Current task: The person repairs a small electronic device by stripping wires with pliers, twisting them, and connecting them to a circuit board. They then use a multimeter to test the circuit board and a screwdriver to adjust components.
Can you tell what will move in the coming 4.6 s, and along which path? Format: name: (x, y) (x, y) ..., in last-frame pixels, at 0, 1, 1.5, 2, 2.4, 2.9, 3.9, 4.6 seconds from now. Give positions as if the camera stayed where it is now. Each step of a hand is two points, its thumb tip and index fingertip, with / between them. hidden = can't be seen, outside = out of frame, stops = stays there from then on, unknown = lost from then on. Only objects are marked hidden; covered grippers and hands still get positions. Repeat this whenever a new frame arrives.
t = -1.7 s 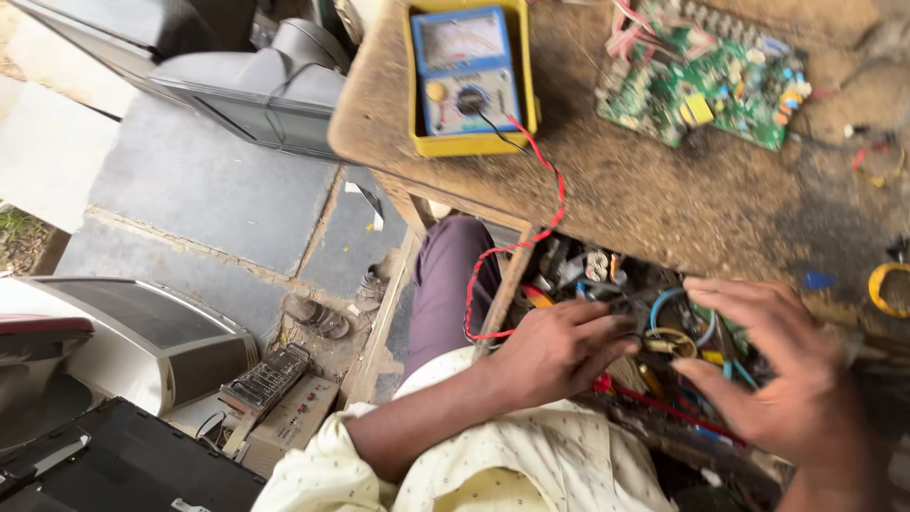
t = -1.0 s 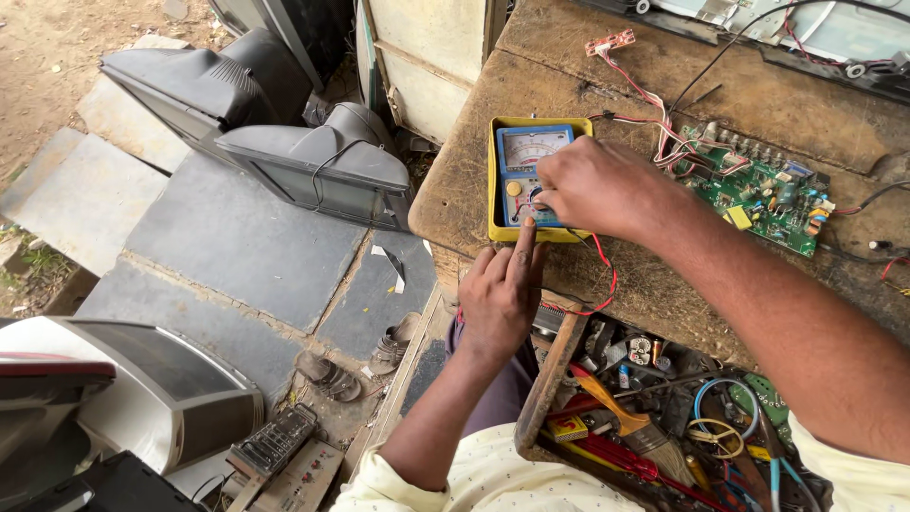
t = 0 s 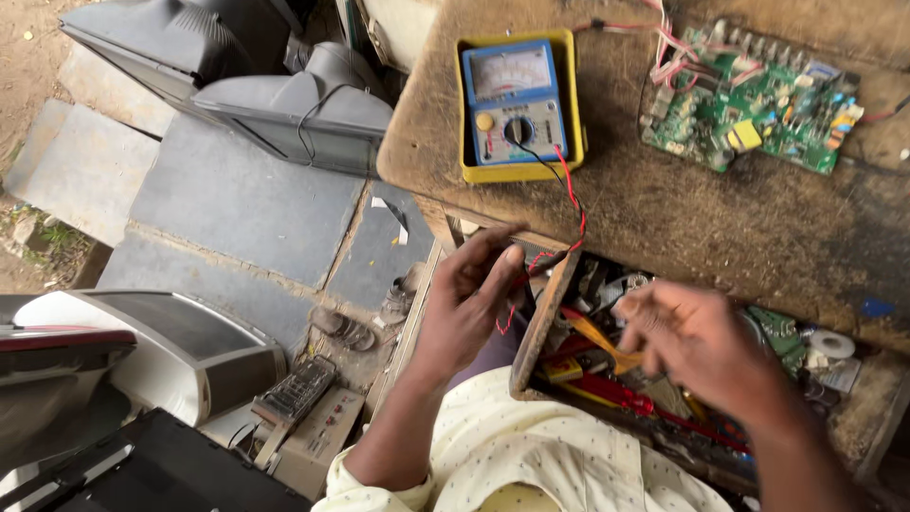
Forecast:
red multimeter test probe with lead: (523, 284) (698, 352) (690, 365) (704, 365) (772, 353) outside (905, 250) (901, 235)
thin black multimeter lead: (537, 267) (516, 323) (510, 327) (509, 330) (552, 336) (563, 386) (541, 426) (501, 339)
left hand: (518, 262)/(525, 230) (641, 313)/(622, 310) (640, 317)/(621, 313) (681, 371)/(693, 331) (689, 359)/(698, 331) (703, 330)/(702, 288) (641, 376)/(648, 352) (729, 154)/(733, 114)
right hand: (620, 310)/(614, 321) (683, 353)/(691, 325) (671, 358)/(686, 339) (698, 355)/(699, 350) (770, 360)/(778, 322) outside (893, 217)/(908, 200) (891, 207)/(899, 191)

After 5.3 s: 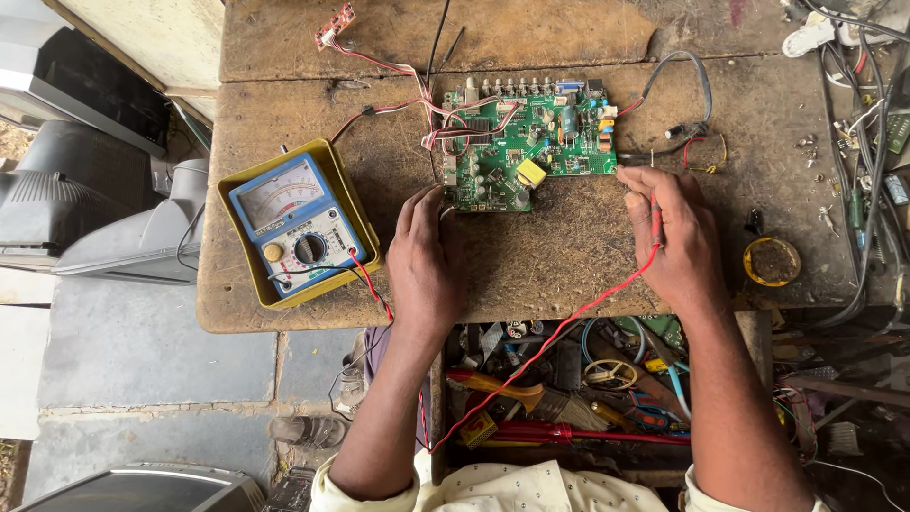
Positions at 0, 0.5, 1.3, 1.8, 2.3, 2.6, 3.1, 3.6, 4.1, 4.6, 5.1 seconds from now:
green circuit board: (529, 142) (523, 188) (516, 195) (513, 196) (480, 234) (484, 245) (508, 189) (497, 195) stops
red multimeter test probe with lead: (655, 216) (670, 232) (636, 231) (630, 239) (630, 350) (588, 332) stops
yellow-handled screwdriver: (604, 412) (604, 412) (604, 412) (604, 412) (604, 412) (604, 412) (622, 392) (651, 195) (645, 186) (639, 184) (689, 189)
left hand: (446, 219)/(440, 189) (432, 244)/(433, 219) (456, 243)/(431, 219) (456, 247)/(431, 217) (448, 249)/(432, 225) (440, 255)/(430, 225) (450, 246)/(431, 214) (454, 242)/(431, 221) stops
right hand: (631, 194)/(632, 171) (639, 200)/(638, 199) (620, 228)/(630, 208) (621, 228)/(625, 221) (633, 357)/(639, 350) (608, 403)/(608, 383) (606, 398)/(610, 373) (669, 199)/(687, 182) (664, 189)/(682, 170) (660, 185)/(675, 166) (724, 188)/(744, 174)

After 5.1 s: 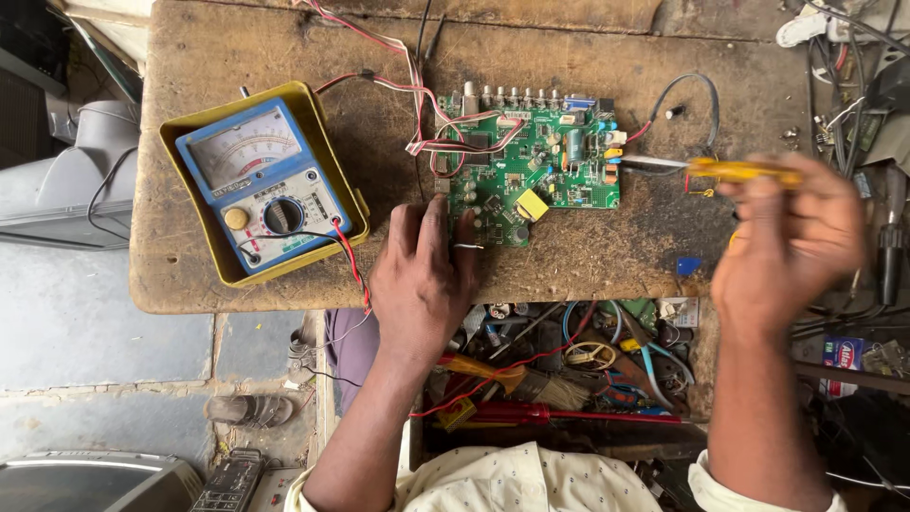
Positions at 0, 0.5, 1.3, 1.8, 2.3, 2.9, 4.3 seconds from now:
green circuit board: (528, 168) (532, 161) (526, 157) (542, 163) (545, 163) (539, 159) (550, 170)
yellow-handled screwdriver: (728, 171) (671, 160) (705, 272) (611, 378) stops
left hand: (468, 220)/(444, 195) (468, 219)/(445, 192) (459, 213)/(446, 203) (473, 221)/(451, 195) (472, 220)/(454, 199) (472, 216)/(453, 194) (500, 228)/(450, 192)
right hand: (768, 171)/(792, 157) (698, 162)/(718, 142) (717, 288)/(737, 264) (642, 364)/(645, 352) (665, 502)/(659, 484) (676, 461)/(673, 451) (726, 174)/(745, 159)

